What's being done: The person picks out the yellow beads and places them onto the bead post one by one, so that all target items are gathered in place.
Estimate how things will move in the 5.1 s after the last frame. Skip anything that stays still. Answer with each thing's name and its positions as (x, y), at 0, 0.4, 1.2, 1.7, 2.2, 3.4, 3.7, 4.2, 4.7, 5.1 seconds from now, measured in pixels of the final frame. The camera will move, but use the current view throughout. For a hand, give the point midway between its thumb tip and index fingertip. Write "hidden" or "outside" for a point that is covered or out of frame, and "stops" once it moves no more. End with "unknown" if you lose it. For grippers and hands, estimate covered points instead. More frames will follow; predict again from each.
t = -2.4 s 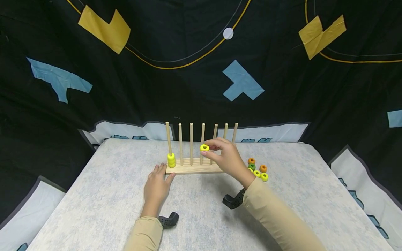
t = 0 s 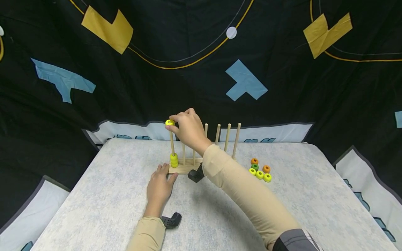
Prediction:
yellow bead: (170, 123) (170, 124) (173, 152) stops
right hand: (164, 123) (164, 124) (165, 124) (167, 123) (180, 143) (239, 170) (256, 172) (260, 174) stops

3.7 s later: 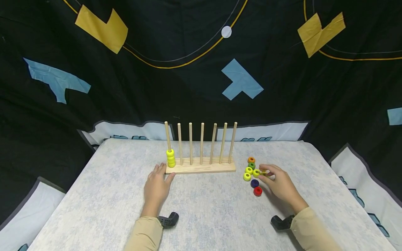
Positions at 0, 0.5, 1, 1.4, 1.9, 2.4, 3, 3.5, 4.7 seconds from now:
yellow bead: (264, 174) (264, 175) (264, 175) (265, 175) (261, 171) (246, 168) (221, 162) (203, 151) (172, 121)
right hand: (253, 170) (257, 173) (256, 173) (257, 173) (252, 169) (237, 166) (213, 162) (195, 152) (166, 122)

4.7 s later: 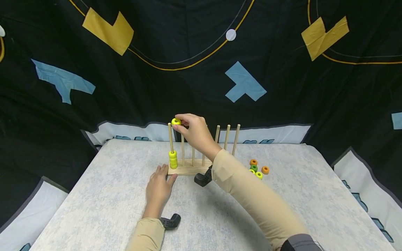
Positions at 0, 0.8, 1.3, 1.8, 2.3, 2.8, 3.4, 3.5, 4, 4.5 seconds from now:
yellow bead: (176, 122) (170, 122) (170, 124) (169, 129) (172, 149) stops
right hand: (170, 123) (163, 123) (163, 125) (164, 125) (170, 125) (182, 148) (205, 169) (212, 169) (243, 167) (255, 171)

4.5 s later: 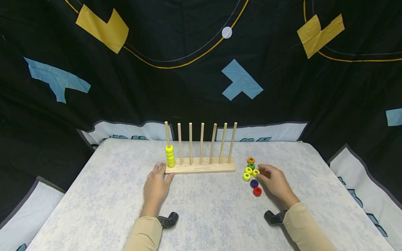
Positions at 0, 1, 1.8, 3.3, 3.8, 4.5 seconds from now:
yellow bead: (256, 173) (255, 168) (219, 161) (171, 119) (167, 119) (166, 122)
right hand: (252, 169) (248, 167) (212, 160) (166, 120) (161, 119) (161, 123)

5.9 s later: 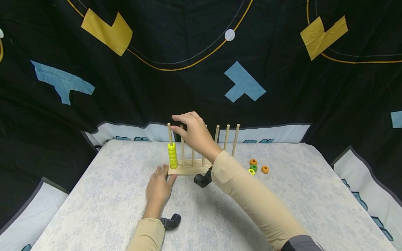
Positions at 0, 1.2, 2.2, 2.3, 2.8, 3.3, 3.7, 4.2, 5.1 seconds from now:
yellow bead: hidden hidden (248, 178) (248, 178) (247, 178) (247, 179) (247, 179) (240, 170) (199, 147)
right hand: (167, 124) (207, 166) (244, 173) (243, 174) (240, 177) (240, 177) (240, 177) (232, 168) (193, 147)

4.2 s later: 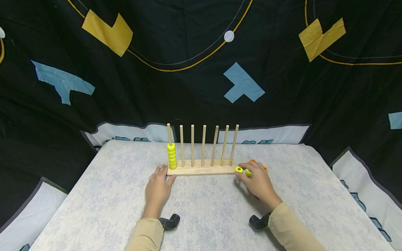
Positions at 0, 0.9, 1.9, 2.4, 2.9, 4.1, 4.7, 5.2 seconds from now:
yellow bead: (239, 170) (199, 147) (170, 121) (169, 122) (170, 141) stops
right hand: (231, 169) (193, 147) (165, 121) (163, 122) (164, 123) (200, 137) (237, 149) (244, 165)

